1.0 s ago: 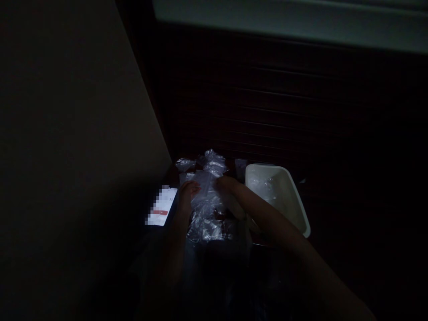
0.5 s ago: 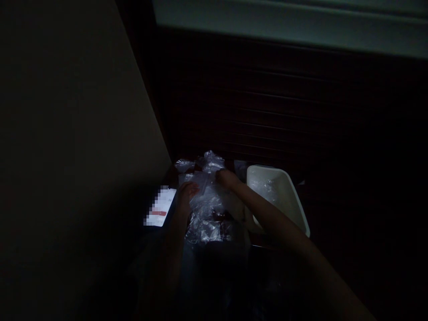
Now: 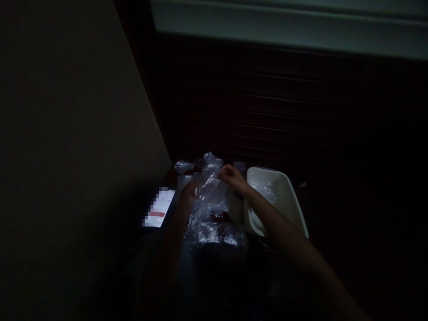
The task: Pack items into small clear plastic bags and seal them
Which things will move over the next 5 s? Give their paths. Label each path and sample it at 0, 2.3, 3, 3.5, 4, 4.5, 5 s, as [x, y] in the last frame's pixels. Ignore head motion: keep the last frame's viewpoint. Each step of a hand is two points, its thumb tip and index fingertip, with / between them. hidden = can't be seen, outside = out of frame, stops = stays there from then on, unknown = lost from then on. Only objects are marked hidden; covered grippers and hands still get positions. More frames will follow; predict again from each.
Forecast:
right hand: [218, 175]/[221, 174] [216, 175]/[221, 177] [218, 171]/[218, 174] [211, 188]/[213, 189] [223, 169]/[224, 171] [220, 169]/[221, 168] [221, 172]/[223, 167]

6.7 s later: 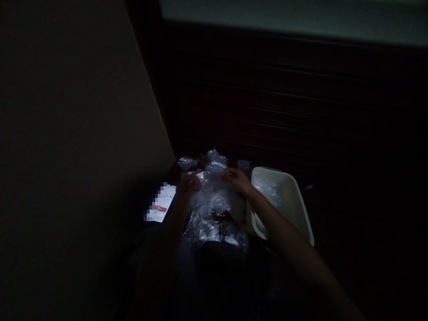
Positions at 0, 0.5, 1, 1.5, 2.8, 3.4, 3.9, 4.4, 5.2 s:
left hand: [197, 181]/[195, 177] [202, 183]/[203, 183] [199, 181]/[198, 181] [200, 184]/[200, 182] [194, 186]/[193, 181] [199, 185]/[195, 176] [201, 180]/[201, 177] [209, 184]/[208, 185] [209, 185]/[207, 186]
right hand: [221, 175]/[222, 176] [224, 170]/[224, 170] [218, 178]/[220, 176] [220, 177]/[223, 177] [226, 178]/[222, 176] [225, 176]/[223, 170] [223, 178]/[217, 176] [218, 177]/[223, 162] [217, 182]/[219, 181]

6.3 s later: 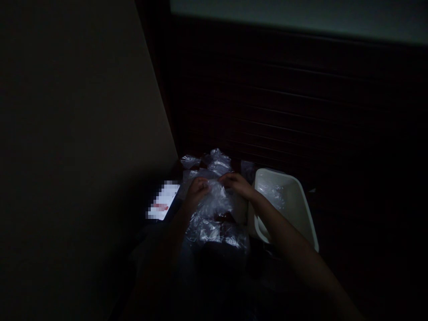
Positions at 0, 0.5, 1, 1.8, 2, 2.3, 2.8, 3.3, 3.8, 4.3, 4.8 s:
small clear plastic bag: [215, 186] [217, 183] [216, 184] [216, 183] [221, 177] [259, 173] [272, 191] [266, 195] stops
left hand: [211, 188]/[206, 181] [216, 191]/[211, 182] [212, 187]/[211, 186] [209, 184]/[209, 183] [205, 184]/[206, 184] stops
right hand: [223, 182]/[219, 181] [222, 179]/[224, 180] [219, 182]/[221, 181] [220, 179]/[224, 181] [227, 172]/[230, 174] [267, 167]/[267, 169] [275, 186]/[271, 182] [256, 203]/[255, 197] [258, 199]/[254, 194] [258, 203]/[256, 193] [260, 196]/[258, 188]

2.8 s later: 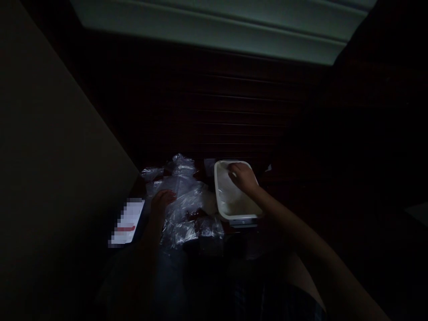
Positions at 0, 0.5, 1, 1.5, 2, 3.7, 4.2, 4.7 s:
right hand: [230, 173]/[227, 170] [221, 193]/[221, 188] [223, 188]/[219, 186] [224, 192]/[221, 184] [225, 186]/[222, 180] [192, 193]/[192, 194] [182, 186]/[187, 184] [180, 187]/[179, 186]

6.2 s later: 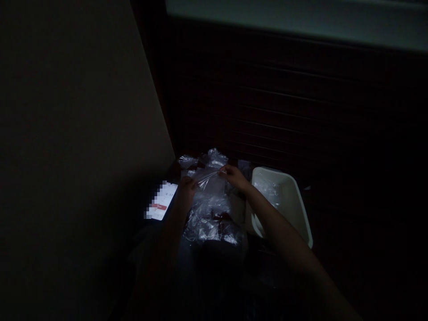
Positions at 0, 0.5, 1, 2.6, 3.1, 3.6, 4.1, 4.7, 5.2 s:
small clear plastic bag: [209, 179] [211, 177] [205, 185] [211, 187] [211, 192] [207, 186] [209, 181] stops
right hand: [216, 173]/[220, 173] [220, 168]/[224, 168] [214, 186]/[213, 176] [221, 166]/[221, 169] [215, 178]/[214, 176] [217, 172]/[218, 176] [219, 171]/[221, 172] [222, 169]/[225, 160] [221, 169]/[222, 161]

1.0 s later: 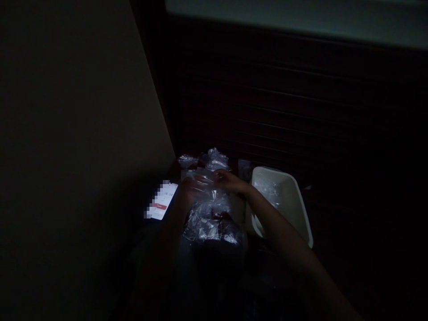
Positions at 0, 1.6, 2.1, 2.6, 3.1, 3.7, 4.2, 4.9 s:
small clear plastic bag: [205, 185] [211, 187] [211, 192] [207, 186] [209, 180] stops
right hand: [214, 186]/[213, 176] [221, 165]/[221, 169] [215, 177]/[214, 176] [217, 171]/[217, 176] [219, 171]/[221, 172] [222, 169]/[225, 159] [221, 169]/[222, 161] [221, 170]/[219, 166]

